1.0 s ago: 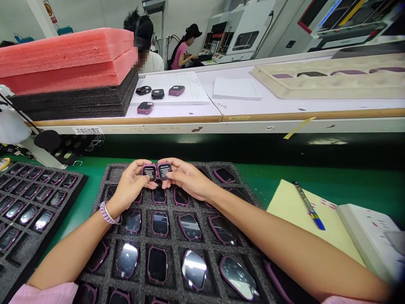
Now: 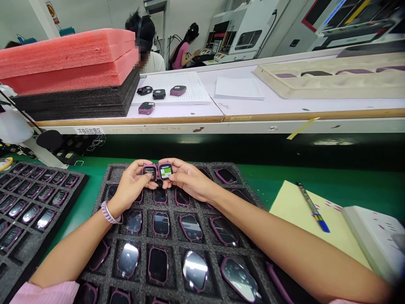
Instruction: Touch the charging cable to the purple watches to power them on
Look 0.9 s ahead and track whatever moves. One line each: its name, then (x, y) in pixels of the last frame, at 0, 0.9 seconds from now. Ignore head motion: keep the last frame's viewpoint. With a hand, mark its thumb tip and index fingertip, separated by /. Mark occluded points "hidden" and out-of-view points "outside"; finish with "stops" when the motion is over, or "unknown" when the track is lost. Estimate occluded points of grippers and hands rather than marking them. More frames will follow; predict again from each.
right hand: (166, 178)/(158, 164) (166, 169)/(163, 162)

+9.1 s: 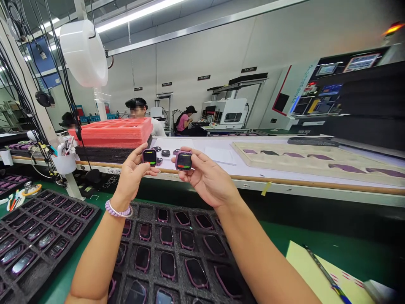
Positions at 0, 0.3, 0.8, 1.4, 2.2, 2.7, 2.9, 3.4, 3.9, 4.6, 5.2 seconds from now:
left hand: (152, 163)/(147, 144) (155, 165)/(149, 145) (158, 164)/(149, 146) (160, 165)/(152, 149) (157, 163)/(154, 151) (159, 169)/(152, 148) (160, 167)/(151, 151) (154, 158)/(149, 154) (157, 164)/(151, 148) (151, 162)/(145, 145) (154, 160)/(146, 151)
right hand: (188, 154)/(181, 149) (190, 157)/(185, 149) (183, 167)/(182, 149) (180, 168)/(177, 153) (181, 166)/(178, 154) (185, 175)/(180, 151) (185, 174)/(180, 152) (185, 175)/(179, 153) (187, 173)/(183, 151) (189, 168)/(185, 149) (190, 168)/(186, 149)

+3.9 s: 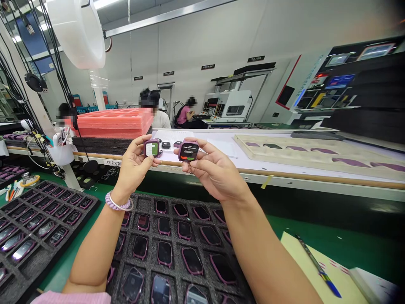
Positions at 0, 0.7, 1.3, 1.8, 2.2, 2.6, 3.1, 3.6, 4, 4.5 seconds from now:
left hand: (158, 155)/(151, 139) (151, 153)/(145, 136) (154, 151)/(146, 142) (147, 145)/(147, 138) (146, 151)/(147, 138) (153, 153)/(149, 140) (152, 153)/(148, 140) (155, 153)/(148, 140) (153, 153)/(147, 140) (148, 149)/(146, 137)

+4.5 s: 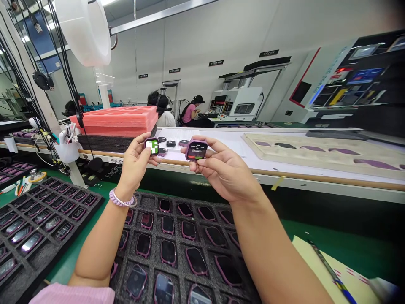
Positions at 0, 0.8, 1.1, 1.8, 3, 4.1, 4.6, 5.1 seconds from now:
left hand: (153, 146)/(150, 135) (163, 151)/(155, 136) (164, 152)/(153, 139) (160, 149)/(153, 136) (157, 152)/(153, 136) unknown
right hand: (196, 162)/(192, 139) (195, 159)/(192, 140) (195, 160)/(192, 139) (195, 160)/(192, 140) (196, 162)/(193, 140) (199, 163)/(192, 140) (200, 161)/(192, 140) (194, 149)/(192, 145)

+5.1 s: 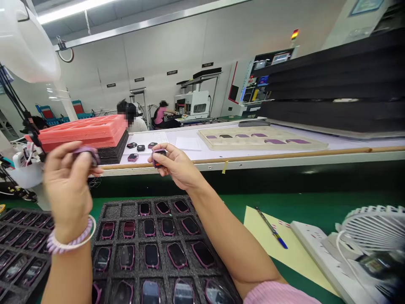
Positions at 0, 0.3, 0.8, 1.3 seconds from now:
purple smartwatch: hidden (119, 158) (107, 208) (114, 219)
purple smartwatch: (159, 158) (149, 161) (126, 207) (131, 217)
right hand: (152, 154)/(153, 150) (153, 168)/(144, 153) (124, 213)/(123, 203) (130, 198)/(129, 192)

